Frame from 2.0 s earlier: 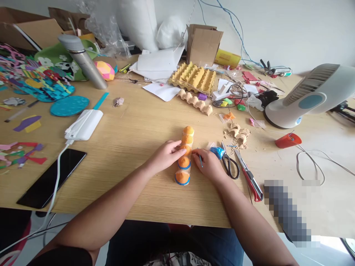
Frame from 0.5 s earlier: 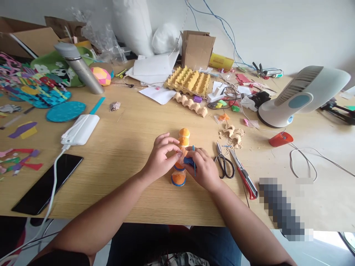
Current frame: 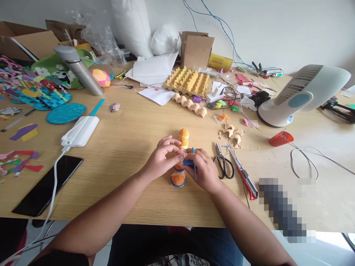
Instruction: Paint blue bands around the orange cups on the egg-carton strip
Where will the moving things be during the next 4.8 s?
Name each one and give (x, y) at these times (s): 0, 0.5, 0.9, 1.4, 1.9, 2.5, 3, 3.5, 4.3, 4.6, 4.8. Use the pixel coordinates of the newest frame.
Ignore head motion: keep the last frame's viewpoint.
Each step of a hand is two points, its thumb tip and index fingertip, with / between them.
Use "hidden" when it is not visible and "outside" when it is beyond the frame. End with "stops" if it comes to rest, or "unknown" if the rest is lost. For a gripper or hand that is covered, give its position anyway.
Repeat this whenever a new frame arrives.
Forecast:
plastic bag of blue clay: (188, 162) (187, 160) (186, 158) (189, 157) (188, 161) (190, 161) (189, 162) (190, 162) (191, 165) (193, 163) (195, 160)
thin blue sculpting tool: (195, 164) (196, 165) (195, 168) (198, 168) (197, 163) (199, 163) (199, 166) (198, 165) (199, 167) (202, 165) (205, 163)
left hand: (182, 155)/(179, 158) (185, 160)/(181, 163) (186, 162)/(182, 164) (182, 154)/(178, 158) (179, 153)/(177, 155) (181, 160)/(184, 155) (182, 160)/(185, 157) (184, 161)/(187, 159) (186, 162)/(185, 164) (183, 160)/(182, 161) (172, 147)/(172, 147)
right hand: (182, 165)/(182, 160) (179, 168)/(187, 165) (185, 165)/(181, 164) (189, 163)/(186, 165) (182, 166)/(184, 153) (183, 167)/(185, 151) (184, 166)/(187, 162) (184, 164)/(188, 162) (182, 168)/(183, 160) (181, 170)/(185, 159) (184, 168)/(188, 157)

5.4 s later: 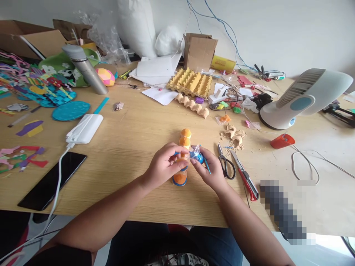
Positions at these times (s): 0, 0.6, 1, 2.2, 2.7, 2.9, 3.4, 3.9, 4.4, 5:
plastic bag of blue clay: (197, 156) (197, 155) (192, 155) (207, 153) (213, 153) stops
thin blue sculpting tool: (205, 161) (205, 160) (201, 163) (213, 152) (207, 159) (202, 162) stops
small strip of blue clay: (177, 154) hidden hidden (179, 147) (187, 156) stops
left hand: (188, 160)/(188, 156) (187, 158)/(188, 151) (189, 159)/(190, 159) (178, 149)/(186, 140) (187, 157)/(188, 155) (188, 159)/(193, 157) (187, 158)/(191, 157) (189, 162)/(190, 158) (187, 159)/(190, 156) (188, 161)/(192, 155)
right hand: (190, 159)/(190, 149) (190, 159)/(190, 146) (191, 160)/(185, 153) (205, 147)/(203, 151) (194, 154)/(193, 156) (187, 162)/(187, 163) (189, 162)/(188, 161) (191, 160)/(190, 165) (189, 161)/(190, 162) (190, 158)/(189, 163)

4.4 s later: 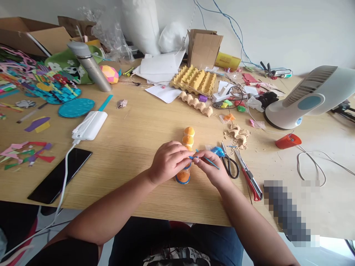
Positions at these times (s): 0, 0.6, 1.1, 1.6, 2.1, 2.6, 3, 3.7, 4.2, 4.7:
left hand: (191, 157)/(194, 155) (192, 159)/(196, 154) (190, 157)/(196, 152) (190, 158)/(196, 154) (190, 157)/(193, 154) (191, 158)/(192, 155) (191, 158)/(190, 156) (192, 160)/(192, 158) (179, 143)/(180, 139) (184, 148)/(181, 144)
right hand: (193, 160)/(194, 161) (194, 157)/(192, 162) (193, 158)/(192, 161) (194, 158)/(192, 161) (193, 158)/(192, 159) (194, 158)/(193, 162) (195, 157)/(194, 164) (193, 159)/(192, 162) (195, 153)/(197, 157) (196, 152)/(195, 155)

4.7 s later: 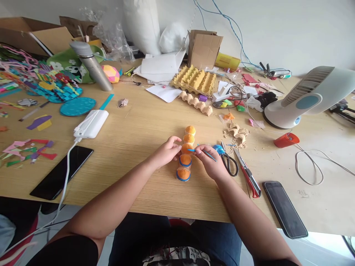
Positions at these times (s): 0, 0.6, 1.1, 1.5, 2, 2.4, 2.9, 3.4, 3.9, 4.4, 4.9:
egg-carton strip with orange cups: (187, 151) (189, 147) (193, 145) (195, 146) (195, 147) (193, 147) (190, 150) stops
thin blue sculpting tool: (207, 154) (213, 152) (218, 155) (217, 158) (221, 156) (222, 155) (217, 152) (211, 155) (214, 156) (209, 158) (209, 159)
small strip of blue clay: (191, 150) (199, 148) (200, 151) (197, 153) (199, 153) (203, 150) (201, 148) (193, 152) (195, 157) (191, 156) (194, 156)
left hand: (184, 146)/(181, 142) (186, 146)/(183, 140) (189, 147)/(186, 138) (192, 149)/(187, 140) (191, 150)/(186, 141) (191, 149)/(186, 143) (185, 152)/(185, 146) (191, 155)/(193, 147) (193, 157)/(196, 155) (193, 157)/(195, 151) (192, 158)/(193, 155)
right hand: (196, 149)/(195, 153) (203, 147)/(201, 150) (204, 150)/(202, 152) (200, 154)/(200, 155) (205, 151)/(205, 154) (209, 147)/(209, 151) (207, 145)/(206, 150) (198, 149)/(199, 153) (203, 148)/(197, 156) (194, 155)/(193, 158) (194, 157)/(194, 159)

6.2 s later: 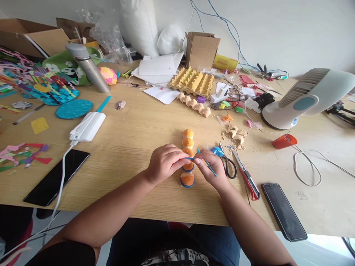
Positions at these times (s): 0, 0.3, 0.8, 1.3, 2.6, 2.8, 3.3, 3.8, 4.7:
thin blue sculpting tool: (207, 164) (208, 162) (208, 163) (209, 158) (206, 157) stops
small strip of blue clay: (190, 159) (193, 157) (193, 159) (191, 150) (188, 155) stops
left hand: (190, 160)/(190, 157) (189, 158)/(190, 157) (189, 159)/(192, 158) (183, 148)/(189, 147) (184, 153)/(183, 154) (184, 155)/(183, 156) (184, 156)/(183, 157) (183, 156)/(182, 157) (182, 156)/(180, 154)
right hand: (193, 159)/(191, 164) (192, 159)/(192, 159) (191, 161)/(191, 161) (196, 151)/(193, 153) (193, 154)/(193, 157) (191, 155)/(192, 158) (191, 156)/(192, 159) (193, 158)/(193, 159) (195, 157)/(193, 159)

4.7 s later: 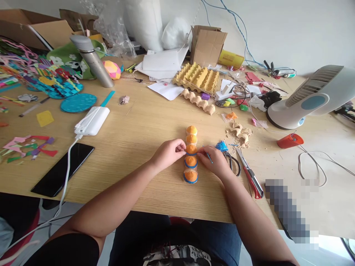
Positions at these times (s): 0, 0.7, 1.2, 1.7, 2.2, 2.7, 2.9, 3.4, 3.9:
egg-carton strip with orange cups: (191, 150) (191, 150) (192, 150) (193, 148) (198, 144) (198, 146) stops
thin blue sculpting tool: (208, 155) (209, 155) (206, 155) (209, 155) (216, 153) (217, 156) stops
small strip of blue clay: (191, 154) (191, 154) (192, 154) (193, 151) (198, 149) (198, 153) stops
left hand: (186, 153)/(184, 151) (187, 152)/(183, 149) (184, 153)/(184, 148) (189, 150)/(184, 145) (191, 148)/(183, 142) (192, 151)/(182, 144) (193, 151)/(181, 145) stops
right hand: (198, 154)/(197, 156) (200, 152)/(198, 155) (199, 156)/(195, 154) (198, 153)/(196, 153) (203, 150)/(202, 147) (204, 152)/(203, 150) stops

